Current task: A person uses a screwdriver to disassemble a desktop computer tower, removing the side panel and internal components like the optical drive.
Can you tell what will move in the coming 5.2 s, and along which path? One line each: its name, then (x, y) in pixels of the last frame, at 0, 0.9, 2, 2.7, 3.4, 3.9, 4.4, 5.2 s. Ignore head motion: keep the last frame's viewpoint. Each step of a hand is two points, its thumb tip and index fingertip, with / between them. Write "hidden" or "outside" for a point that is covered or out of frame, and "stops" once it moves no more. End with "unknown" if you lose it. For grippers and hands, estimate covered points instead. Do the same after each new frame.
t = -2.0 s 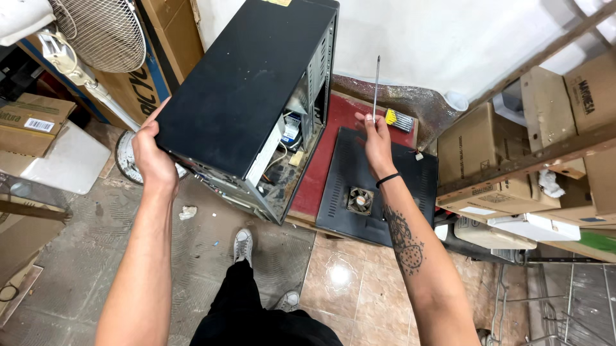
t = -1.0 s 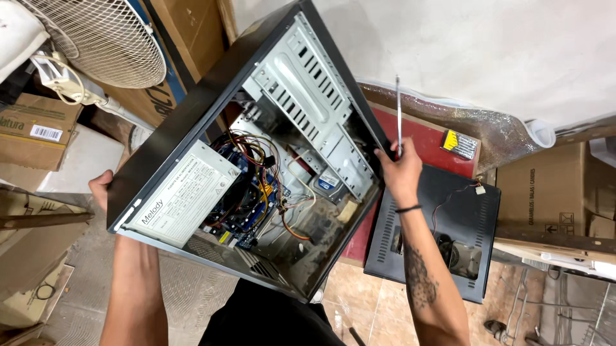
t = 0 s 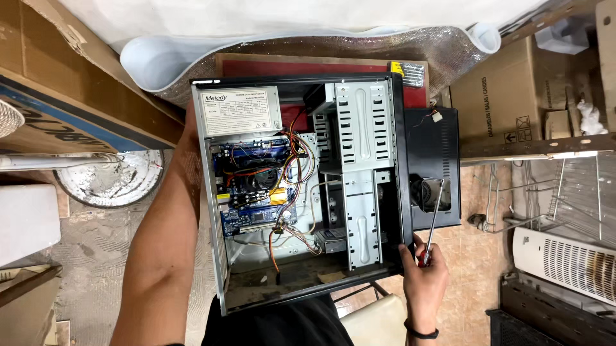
black desktop computer tower: (300, 187) (284, 155) (300, 178) (318, 189) stops
red-handled screwdriver: (431, 231) (411, 223) (402, 167) (411, 169) (438, 235) (431, 242) (411, 240) (400, 245)
left hand: (179, 80)/(198, 79) (193, 77)/(197, 84) (221, 210)/(196, 184) (282, 217)/(285, 200) (308, 228)/(314, 213) (311, 226)/(317, 211) stops
right hand: (404, 248)/(418, 262) (385, 239)/(396, 252) (376, 188)/(393, 191) (413, 189)/(400, 194) (459, 254)/(494, 238) (467, 246)/(446, 230) (427, 252)/(409, 246) (414, 246)/(392, 247)

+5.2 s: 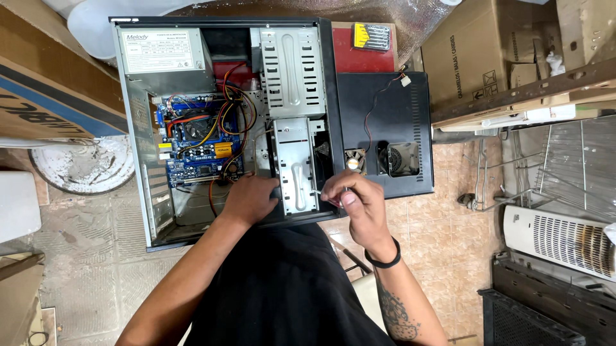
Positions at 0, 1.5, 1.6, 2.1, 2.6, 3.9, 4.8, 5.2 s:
left hand: (277, 199)/(278, 186) (308, 190)/(308, 184) (308, 190)/(307, 184) (308, 190)/(307, 187) (310, 189)/(307, 189) (295, 186)/(296, 178) (273, 196)/(277, 183) (274, 198)/(277, 185)
right hand: (345, 194)/(329, 200) (340, 192)/(323, 198) (351, 182)/(331, 210) (335, 190)/(319, 204) (322, 229)/(325, 206) (332, 199)/(325, 183) (341, 201)/(328, 183) (320, 209)/(322, 197)

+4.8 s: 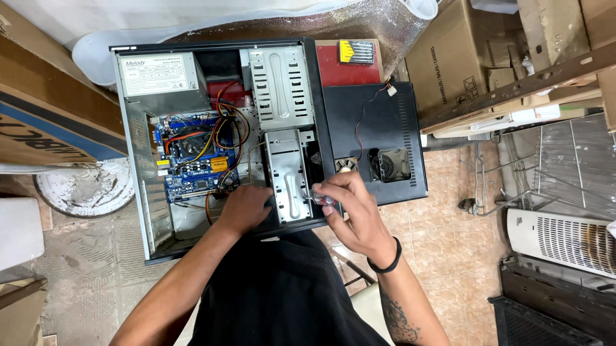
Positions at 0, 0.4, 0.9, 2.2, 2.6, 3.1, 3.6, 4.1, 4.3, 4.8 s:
red-handled screwdriver: (321, 200) (316, 200) (315, 202) (318, 200) (317, 201) (317, 200) (341, 189) (359, 181) (361, 181) (355, 186)
left hand: (269, 206)/(273, 194) (270, 208)/(272, 195) (270, 209)/(272, 197) (269, 208)/(272, 195) (270, 208)/(272, 194) (270, 207)/(273, 194) (272, 211)/(271, 190) (302, 197)/(303, 181) (301, 193)/(302, 187) (313, 187)/(314, 184)
right hand: (329, 204)/(316, 187) (309, 213)/(311, 200) (310, 215)/(315, 204) (312, 223)/(321, 204) (316, 219)/(316, 202) (314, 216)/(316, 204) (366, 188)/(364, 173) (403, 179)/(412, 165) (407, 180)/(417, 167) (351, 189)/(351, 179)

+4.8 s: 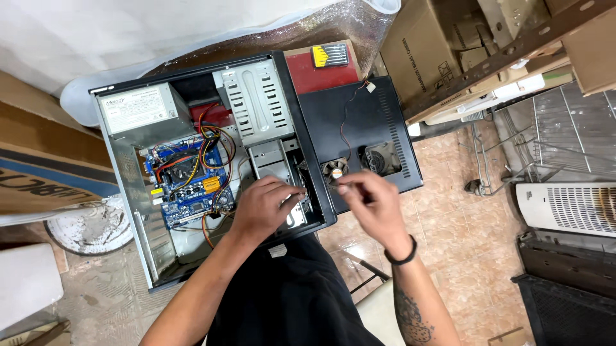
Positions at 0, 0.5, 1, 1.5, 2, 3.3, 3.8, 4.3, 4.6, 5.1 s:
red-handled screwdriver: (342, 187) (341, 174) (366, 109) (368, 88) (369, 73) (300, 130) (272, 133) (271, 136) (271, 133) (259, 147)
left hand: (302, 194)/(303, 191) (316, 173)/(311, 172) (298, 146)/(297, 144) (245, 171)/(240, 171) (243, 174)/(240, 173) (254, 168)/(249, 159) (259, 161)/(257, 153) (260, 159)/(258, 153) (262, 160)/(259, 153) (246, 160)/(250, 155)
right hand: (338, 190)/(337, 181) (320, 178)/(323, 173) (349, 111)/(348, 107) (329, 67)/(328, 66) (321, 64)/(316, 61) (315, 125)/(322, 110) (274, 132)/(278, 123) (274, 136)/(278, 127) (274, 132)/(278, 123) (253, 156)/(249, 144)

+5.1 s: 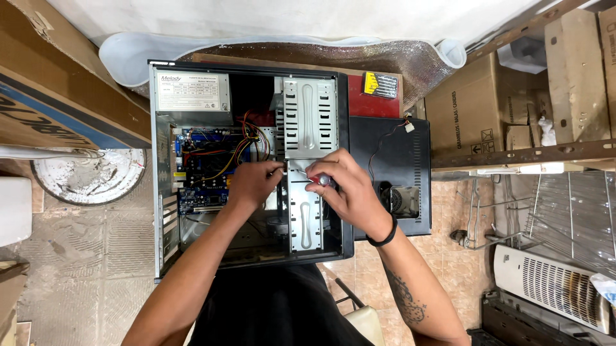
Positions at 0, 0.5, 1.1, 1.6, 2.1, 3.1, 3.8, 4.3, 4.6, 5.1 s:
left hand: (280, 170)/(283, 164) (316, 175)/(332, 177) (300, 163)/(320, 175) (308, 168)/(321, 174) (326, 182)/(321, 170) (324, 170)/(317, 174) (322, 176)/(312, 183) (323, 175)/(311, 177) (330, 185)/(314, 177) (335, 180)/(316, 178)
right hand: (307, 185)/(308, 172) (318, 174)/(313, 156) (314, 179)/(310, 169) (308, 183)/(308, 186) (312, 183)/(308, 189) (319, 174)/(314, 175) (311, 182)/(316, 188) (305, 179)/(305, 175) (312, 181)/(308, 177) (313, 175)/(313, 168)

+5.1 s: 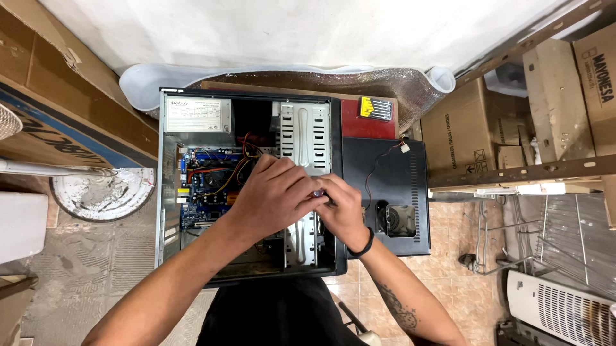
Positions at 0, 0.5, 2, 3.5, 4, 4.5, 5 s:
red-handled screwdriver: (317, 193) hidden hidden (305, 170) (303, 170) (305, 181) (307, 180)
left hand: (325, 194)/(308, 191) (311, 195)/(318, 201) (307, 183)/(314, 189) (323, 179)/(322, 164) (320, 174)/(310, 167) (308, 175)/(314, 177) (305, 173)/(316, 174)
right hand: (308, 190)/(307, 184) (305, 191)/(328, 197) (306, 186)/(297, 186) (310, 178)/(306, 172) (290, 187)/(297, 167) (302, 186)/(290, 172) (311, 185)/(300, 161)

